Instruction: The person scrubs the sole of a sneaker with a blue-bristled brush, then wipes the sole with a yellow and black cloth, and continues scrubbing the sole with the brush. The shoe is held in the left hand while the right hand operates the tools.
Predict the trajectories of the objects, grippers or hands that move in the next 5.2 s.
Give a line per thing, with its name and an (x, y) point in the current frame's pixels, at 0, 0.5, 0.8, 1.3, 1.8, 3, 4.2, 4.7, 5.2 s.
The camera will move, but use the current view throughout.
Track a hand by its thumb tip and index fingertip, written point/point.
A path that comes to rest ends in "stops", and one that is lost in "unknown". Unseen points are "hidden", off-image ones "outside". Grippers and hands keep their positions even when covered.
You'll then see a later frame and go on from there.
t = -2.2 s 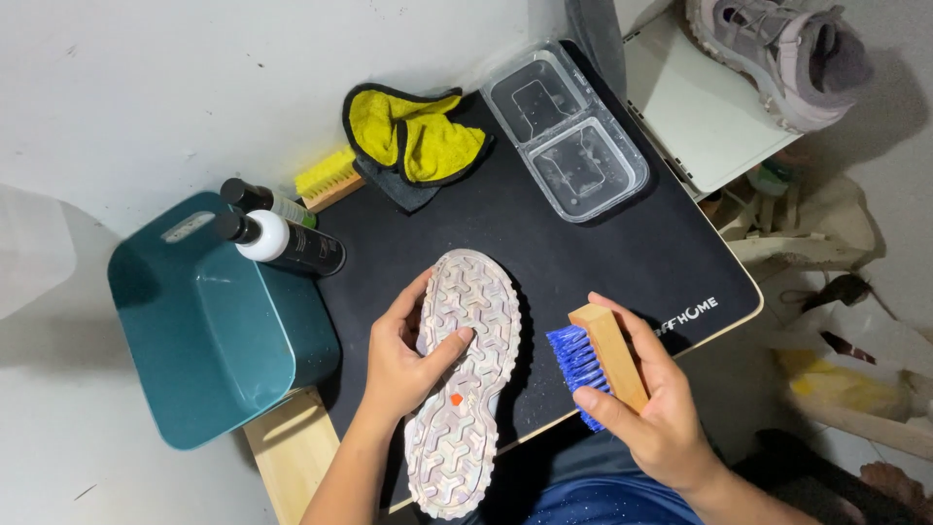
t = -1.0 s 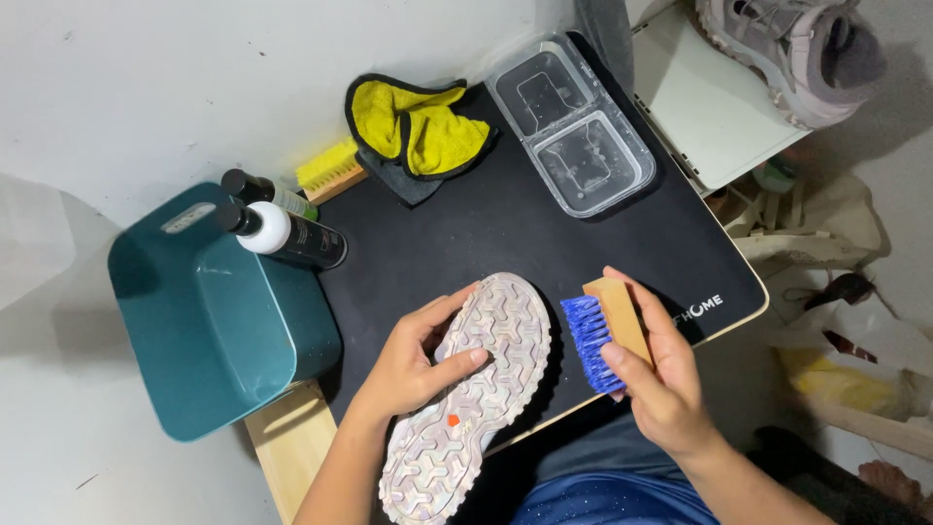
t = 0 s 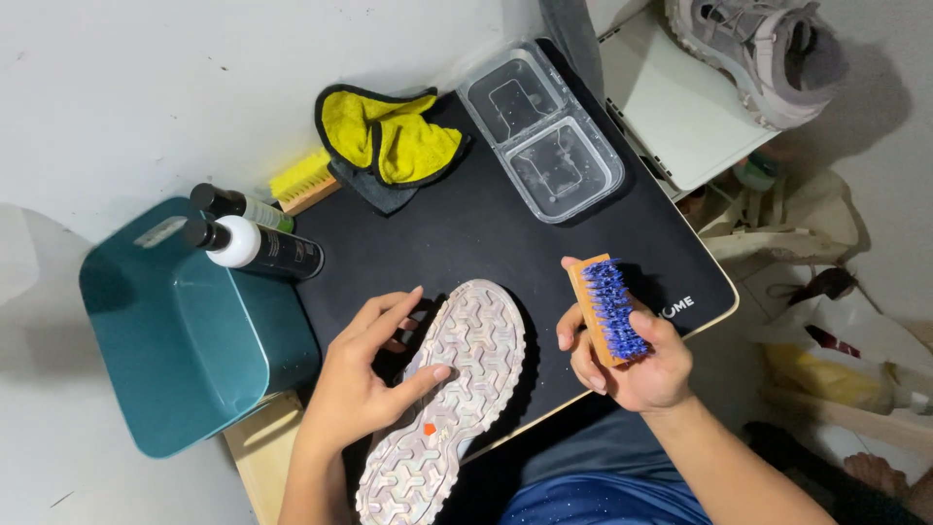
pale pink sneaker with orange sole mark: (442, 404) (446, 416) (433, 414) (417, 381) (416, 370) (424, 377) stops
wooden brush with blue bristles: (609, 309) (607, 319) (613, 353) (624, 339) (607, 342) (528, 377) (452, 421) (456, 437) (458, 411)
left hand: (445, 369)/(424, 291) outside/(396, 446) (379, 489)/(351, 465) (304, 460)/(337, 434) (298, 473)/(342, 430) (430, 449)/(336, 424) (423, 447)/(348, 427) stops
right hand: (634, 317)/(568, 268) (633, 326)/(563, 275) (615, 385)/(597, 287) (596, 370)/(638, 279) (579, 373)/(623, 285) (510, 410)/(518, 340) (430, 451)/(433, 403) (438, 472)/(436, 418) (419, 469)/(451, 384)

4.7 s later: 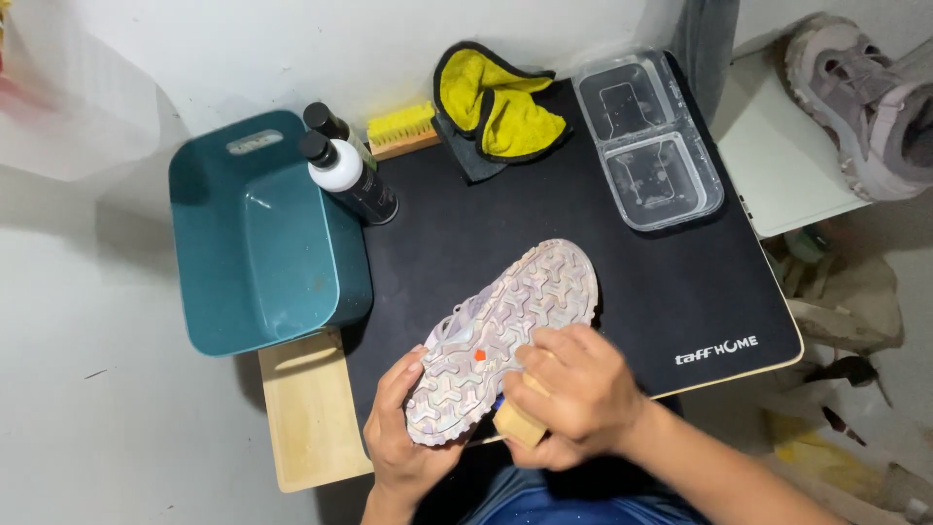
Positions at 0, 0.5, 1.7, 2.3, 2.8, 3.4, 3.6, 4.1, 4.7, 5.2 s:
wooden brush with blue bristles: (528, 404) (536, 380) (569, 329) (584, 293) (584, 298) (609, 276) (645, 288) (678, 301) (679, 317) (674, 323)
right hand: (503, 433)/(511, 381) (486, 424)/(532, 353) (540, 346)/(558, 310) (552, 300)/(580, 277) (558, 307)/(579, 280) (582, 276)/(602, 256) (632, 289)/(634, 276) (734, 266)/(657, 296) (666, 326)/(650, 302) (655, 344)/(642, 308)

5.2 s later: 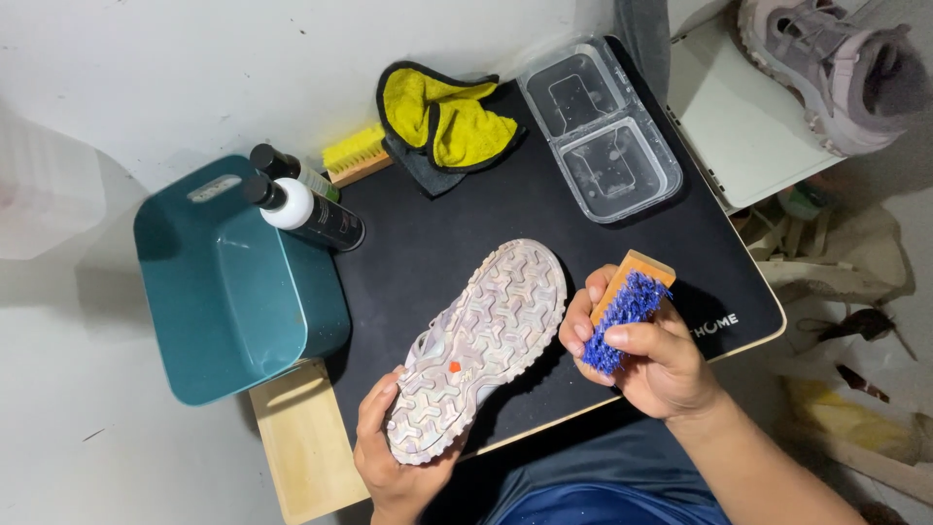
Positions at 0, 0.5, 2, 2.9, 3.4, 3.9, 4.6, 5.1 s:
wooden brush with blue bristles: (627, 312) (626, 311) (528, 282) (516, 302) (515, 307) (521, 325) (516, 339) (515, 313)
right hand: (610, 336)/(596, 302) (604, 338)/(593, 297) (504, 296)/(524, 267) (494, 318)/(500, 289) (493, 324)/(506, 295) (500, 347)/(507, 312) (494, 363)/(507, 319) (489, 330)/(506, 296)

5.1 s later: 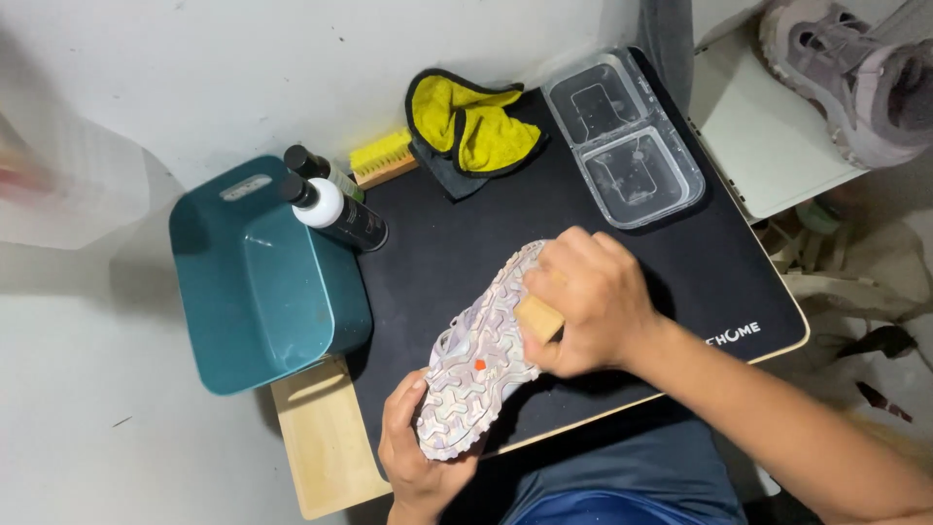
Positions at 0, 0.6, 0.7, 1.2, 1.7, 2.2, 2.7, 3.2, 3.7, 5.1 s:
wooden brush with blue bristles: (547, 308) (515, 393) (509, 417) (508, 413) (512, 421) (514, 425) (499, 404) (504, 400) (502, 402) (523, 315)
right hand: (521, 323)/(539, 291) (496, 409)/(511, 373) (493, 448)/(499, 415) (493, 444)/(496, 404) (496, 459)/(505, 419) (496, 476)/(506, 428) (486, 426)/(497, 410) (484, 441)/(493, 398) (481, 447)/(492, 401) (495, 343)/(515, 301)

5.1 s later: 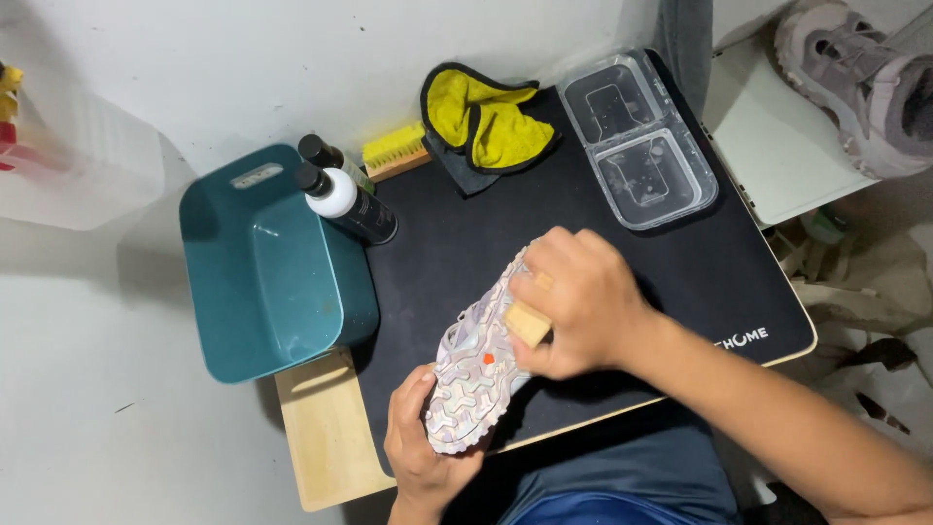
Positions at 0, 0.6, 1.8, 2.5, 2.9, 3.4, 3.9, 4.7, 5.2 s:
wooden brush with blue bristles: (535, 309) (517, 370) (549, 324) (526, 334) (555, 274) (551, 282) (557, 272) (553, 393) (543, 363)
right hand: (507, 337)/(528, 295) (481, 411)/(506, 370) (526, 345)/(534, 310) (493, 366)/(518, 318) (527, 285)/(552, 262) (526, 292)/(551, 267) (534, 284)/(555, 260) (532, 414)/(548, 385) (520, 385)/(529, 345)

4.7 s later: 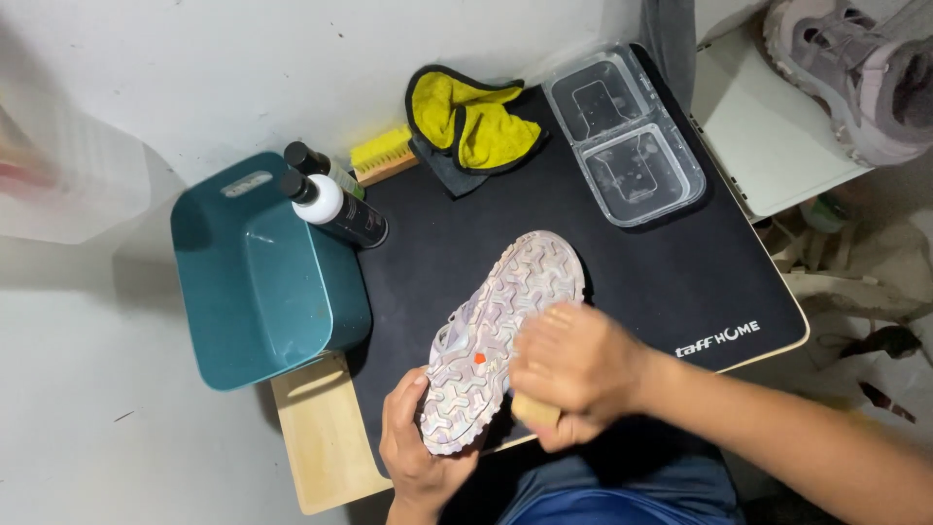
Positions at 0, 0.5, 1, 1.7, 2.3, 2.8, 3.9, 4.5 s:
wooden brush with blue bristles: (541, 391) (530, 362) (521, 345) (497, 283) (473, 358) (472, 373) (489, 326) (521, 260)
left hand: (482, 410)/(421, 382) (481, 411)/(421, 384) (481, 412)/(419, 382) (476, 414)/(417, 384) (466, 408)/(417, 384) (463, 410)/(417, 387) (472, 414)/(416, 384) (470, 417)/(416, 385)
right hand: (520, 412)/(536, 383) (508, 383)/(516, 343) (503, 369)/(514, 334) (476, 306)/(496, 273) (450, 409)/(467, 359) (450, 423)/(467, 376) (468, 361)/(480, 318) (501, 269)/(523, 250)

